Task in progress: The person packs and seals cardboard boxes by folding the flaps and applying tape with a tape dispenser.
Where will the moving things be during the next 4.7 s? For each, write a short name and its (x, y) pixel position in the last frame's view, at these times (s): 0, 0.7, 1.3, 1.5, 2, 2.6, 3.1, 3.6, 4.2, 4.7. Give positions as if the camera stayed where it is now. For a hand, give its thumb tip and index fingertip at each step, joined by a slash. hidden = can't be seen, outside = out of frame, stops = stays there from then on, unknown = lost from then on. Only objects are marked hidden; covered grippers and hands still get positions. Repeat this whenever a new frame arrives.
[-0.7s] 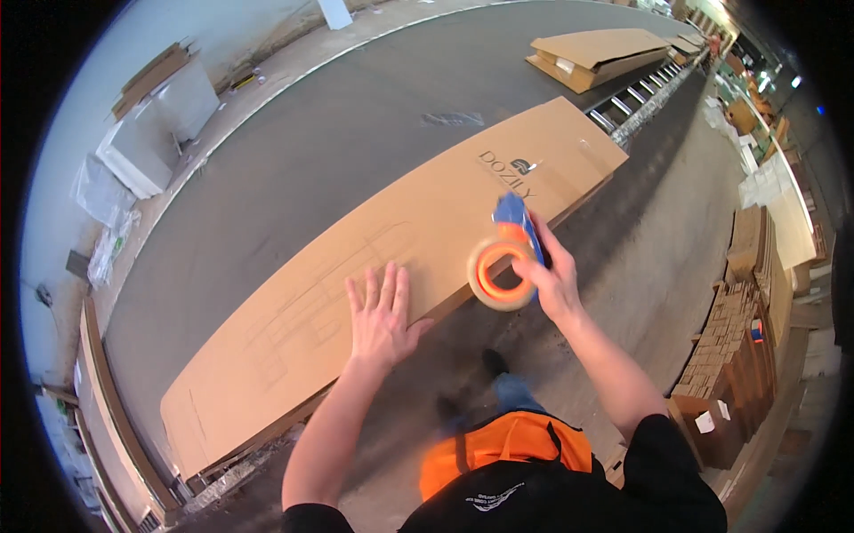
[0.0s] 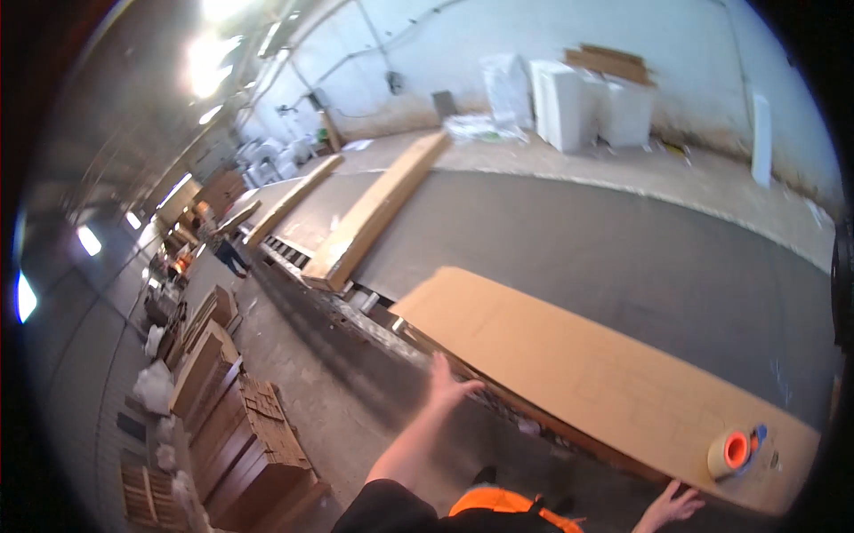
long DOZILY cardboard box: (600, 386) (593, 376) (637, 399) (640, 400) (623, 398) (626, 403) (641, 415) (628, 422) (640, 419) (617, 405)
left hand: (488, 385)/(442, 354) (434, 349)/(428, 337) (503, 371)/(496, 347) (495, 375)/(484, 351) (469, 378)/(451, 357) (492, 426)/(520, 388) (530, 423)/(567, 376) (609, 381)/(623, 350) (557, 449)/(592, 433) (574, 465)/(608, 449)
right hand: (680, 482)/(702, 485) (636, 457)/(664, 451) (580, 458)/(599, 445) (543, 448)/(560, 407) (549, 442)/(552, 396) (540, 431)/(547, 394) (601, 455)/(619, 453) (609, 455)/(606, 457) (645, 491)/(660, 487) (644, 477)/(658, 470)

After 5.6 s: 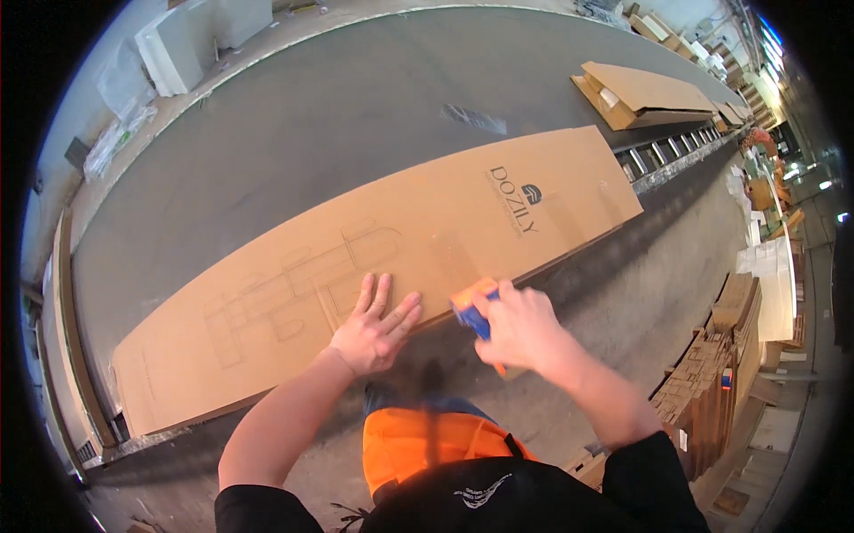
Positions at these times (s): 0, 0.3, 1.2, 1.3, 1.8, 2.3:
blue and orange tape dispenser: (483, 317) (474, 317) (369, 285) (333, 308) stops
long DOZILY cardboard box: (354, 273) (374, 273) (251, 327) (236, 332) (212, 348) (179, 356)
left hand: (400, 343)/(418, 310) (397, 348)/(416, 311) (197, 419)/(154, 400) (188, 418)/(148, 405) (200, 421)/(163, 405) (179, 414)/(175, 410)
right hand: (483, 340)/(478, 305) (470, 352)/(473, 333) (395, 294)/(404, 260) (337, 343)/(324, 308) (223, 415)/(179, 392) (176, 324)/(175, 292)

